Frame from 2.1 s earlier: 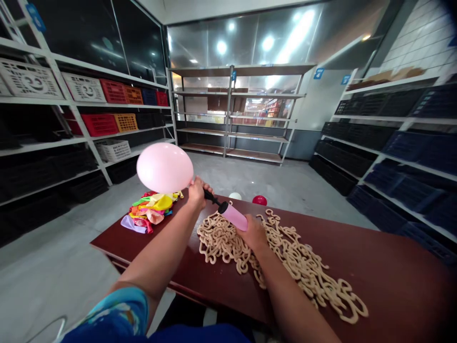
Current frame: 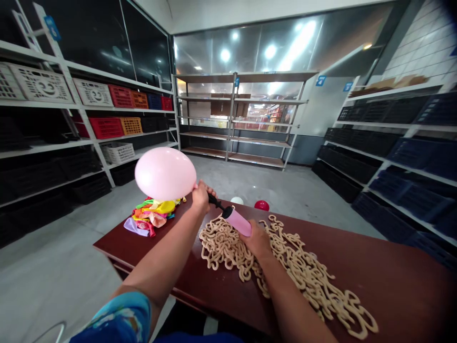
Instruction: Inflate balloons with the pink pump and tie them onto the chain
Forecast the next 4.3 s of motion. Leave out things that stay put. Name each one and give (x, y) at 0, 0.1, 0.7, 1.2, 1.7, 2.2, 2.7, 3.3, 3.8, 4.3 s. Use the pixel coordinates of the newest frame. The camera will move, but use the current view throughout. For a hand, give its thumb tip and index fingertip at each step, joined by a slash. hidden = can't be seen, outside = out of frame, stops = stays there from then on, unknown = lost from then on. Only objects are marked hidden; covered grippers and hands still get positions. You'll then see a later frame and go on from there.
pink balloon: (166, 173) (175, 175) (134, 164) (175, 181) (134, 163) (174, 177) (141, 155) (167, 179) (143, 159) (167, 185)
left hand: (203, 178)/(205, 189) (209, 183)/(211, 194) (179, 168)/(181, 177) (208, 188)/(212, 197) (178, 169)/(181, 179) (207, 187)/(210, 196) (183, 170)/(185, 180) (204, 185)/(208, 195) (188, 173)/(189, 185) (202, 191)/(204, 200)

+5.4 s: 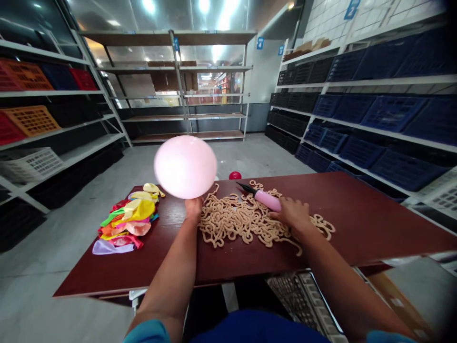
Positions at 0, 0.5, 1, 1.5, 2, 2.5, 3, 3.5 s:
pink balloon: (186, 167) (206, 173) (232, 171) (238, 168) (178, 174) (180, 171) (174, 172) (199, 174)
left hand: (201, 195)/(199, 200) (209, 198)/(204, 191) (220, 200)/(220, 205) (218, 193)/(217, 202) (188, 187)/(189, 191) (189, 186)/(191, 189) (190, 186)/(193, 189) (208, 188)/(212, 192)
right hand: (270, 211)/(279, 201) (204, 209)/(201, 193) unknown

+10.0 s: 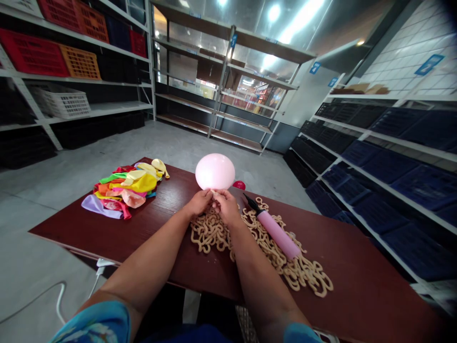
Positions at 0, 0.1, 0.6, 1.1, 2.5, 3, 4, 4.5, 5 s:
pink balloon: (215, 172) (218, 171) (211, 170) (209, 177) (214, 175) (213, 175) (239, 174) hidden hidden
pale yellow balloon: (159, 166) (159, 166) (159, 166) (159, 166) (159, 166) (159, 166) (159, 166) (159, 166) (182, 174)
short beige cord: (213, 192) (215, 193) (221, 194) (225, 195) (221, 195) (223, 195) (228, 178) hidden hidden
left hand: (215, 191)/(216, 197) (216, 190)/(216, 197) (220, 194)/(215, 201) (225, 204)/(221, 209) (224, 201)/(220, 201) (221, 199)/(220, 201) (211, 182)/(211, 180) (177, 176)/(175, 175) unknown
right hand: (215, 193)/(216, 194) (217, 192)/(217, 193) (221, 191)/(225, 192) (232, 188)/(236, 190) (227, 189)/(232, 190) (227, 189)/(230, 189) (230, 190)/(233, 187) (225, 191)/(227, 189) (222, 191)/(224, 189)

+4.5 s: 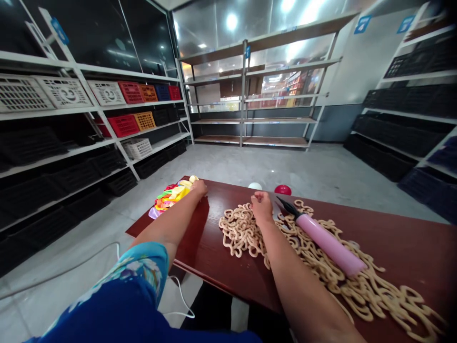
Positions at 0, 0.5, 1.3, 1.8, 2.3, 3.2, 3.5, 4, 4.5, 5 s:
pink hand pump: (320, 236) (320, 236) (320, 236) (320, 236) (309, 231) (271, 233) (266, 229) (250, 216) (246, 213) (247, 213)
pale yellow balloon: (193, 179) (211, 184) (245, 192) (235, 193) (232, 195) (220, 194) (220, 193) (216, 194) (212, 192) (206, 197)
right hand: (253, 196)/(255, 194) (250, 196)/(252, 195) (249, 194)/(250, 191) (250, 196)/(258, 185) (319, 247)/(333, 243) (287, 251)/(292, 236) (281, 245)/(287, 231) (264, 228)/(268, 215) (257, 225)/(259, 212) (254, 228)/(259, 211)

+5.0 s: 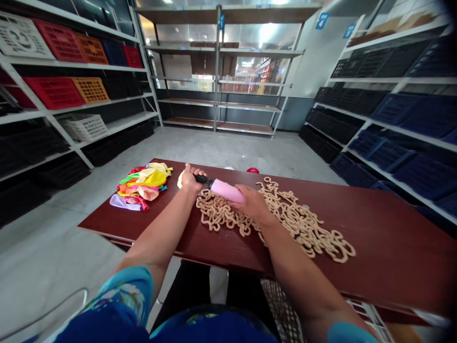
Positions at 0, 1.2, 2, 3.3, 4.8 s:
pink hand pump: (224, 190) (229, 183) (226, 186) (230, 181) (238, 181)
pale yellow balloon: (181, 179) (174, 154) (175, 153) (162, 139) (153, 134)
left hand: (188, 162)/(191, 174) (197, 145)/(197, 156) (196, 146)/(196, 160) (189, 136)/(189, 149) (188, 134)/(187, 148)
right hand: (231, 204)/(235, 188) (233, 199)/(240, 189) (232, 201)/(238, 192) (236, 197)/(240, 187) (244, 195)/(246, 187)

